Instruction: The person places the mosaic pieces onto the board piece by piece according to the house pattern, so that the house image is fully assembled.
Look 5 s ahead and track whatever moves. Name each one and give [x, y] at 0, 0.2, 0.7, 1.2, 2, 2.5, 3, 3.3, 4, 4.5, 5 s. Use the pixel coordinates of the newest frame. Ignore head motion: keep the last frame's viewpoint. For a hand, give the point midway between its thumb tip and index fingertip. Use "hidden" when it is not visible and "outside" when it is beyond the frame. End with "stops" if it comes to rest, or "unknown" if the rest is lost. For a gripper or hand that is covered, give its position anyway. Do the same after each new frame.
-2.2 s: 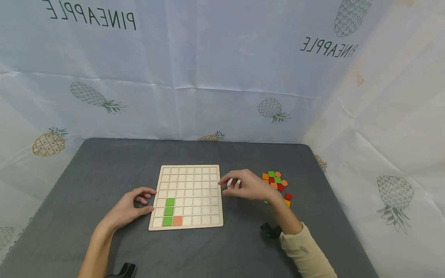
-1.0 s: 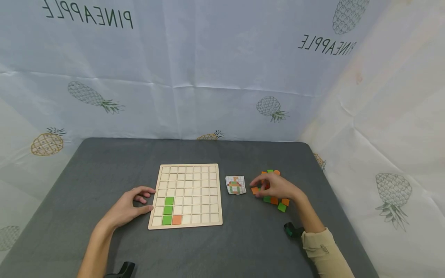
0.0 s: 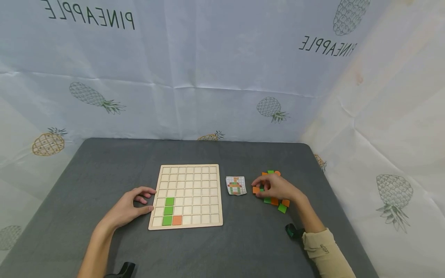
salmon-orange square tile: [256, 190] [255, 188] [247, 186] [232, 187] [203, 198] [190, 212] [187, 219] stops
right hand: [255, 193] [254, 191] [245, 190] [229, 192] [200, 203] [186, 219] [183, 224] [184, 224] [197, 209] [220, 191] [243, 181]

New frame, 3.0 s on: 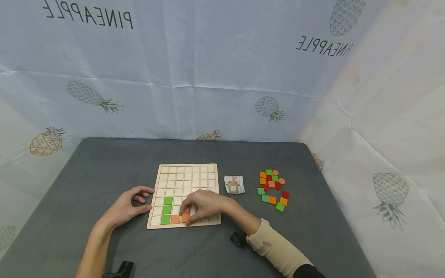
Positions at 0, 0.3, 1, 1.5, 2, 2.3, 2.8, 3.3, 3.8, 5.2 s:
bright green square tile: [268, 172] [268, 172] [268, 172] [268, 172] [268, 172] [268, 172] [269, 172] [269, 172] [268, 170] [256, 163]
right hand: [182, 223] [182, 223] [195, 208] [218, 190] [241, 180] [254, 175] [266, 171] [270, 172] [270, 171] [256, 167]

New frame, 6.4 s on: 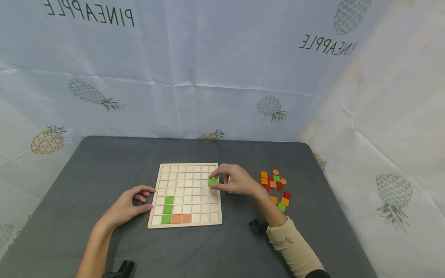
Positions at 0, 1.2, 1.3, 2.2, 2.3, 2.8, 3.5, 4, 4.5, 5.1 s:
bright green square tile: [213, 182] [196, 199] stops
right hand: [210, 186] [193, 203] [194, 203] [217, 185] [223, 184] [246, 186] [260, 194] [259, 195] [261, 194] [256, 189]

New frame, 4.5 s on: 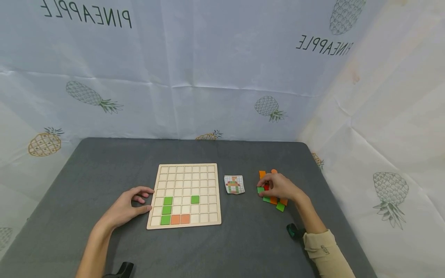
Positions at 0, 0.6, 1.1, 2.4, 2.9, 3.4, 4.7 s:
mint green square tile: [261, 190] [256, 184] [239, 182] [195, 204] [195, 207] stops
right hand: [260, 194] [255, 188] [239, 186] [192, 209] [191, 212] [194, 211] [237, 181]

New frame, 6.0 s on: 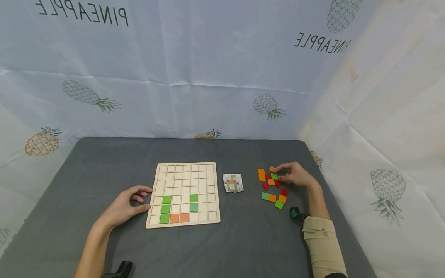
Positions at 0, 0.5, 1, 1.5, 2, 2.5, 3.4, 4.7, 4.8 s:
bright green square tile: [274, 176] [274, 176] [274, 172] [253, 170] [230, 178] [210, 191] [194, 215] stops
right hand: [277, 177] [276, 177] [274, 174] [252, 173] [228, 182] [208, 196] [192, 220] [210, 214] [215, 212]

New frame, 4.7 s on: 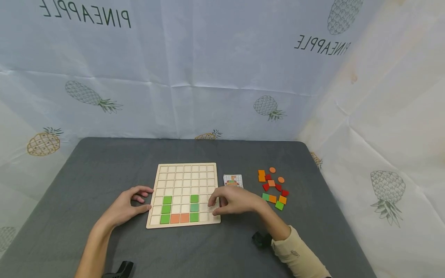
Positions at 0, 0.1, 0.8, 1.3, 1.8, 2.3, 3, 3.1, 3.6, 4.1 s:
bright orange square tile: [273, 199] [273, 199] [273, 199] [273, 199] [273, 199] [273, 199] [274, 193] [272, 191] [258, 181] [232, 178]
right hand: [210, 214] [215, 212] [244, 200] [265, 195] [273, 202] [272, 202] [273, 197] [272, 195] [258, 185] [230, 182]

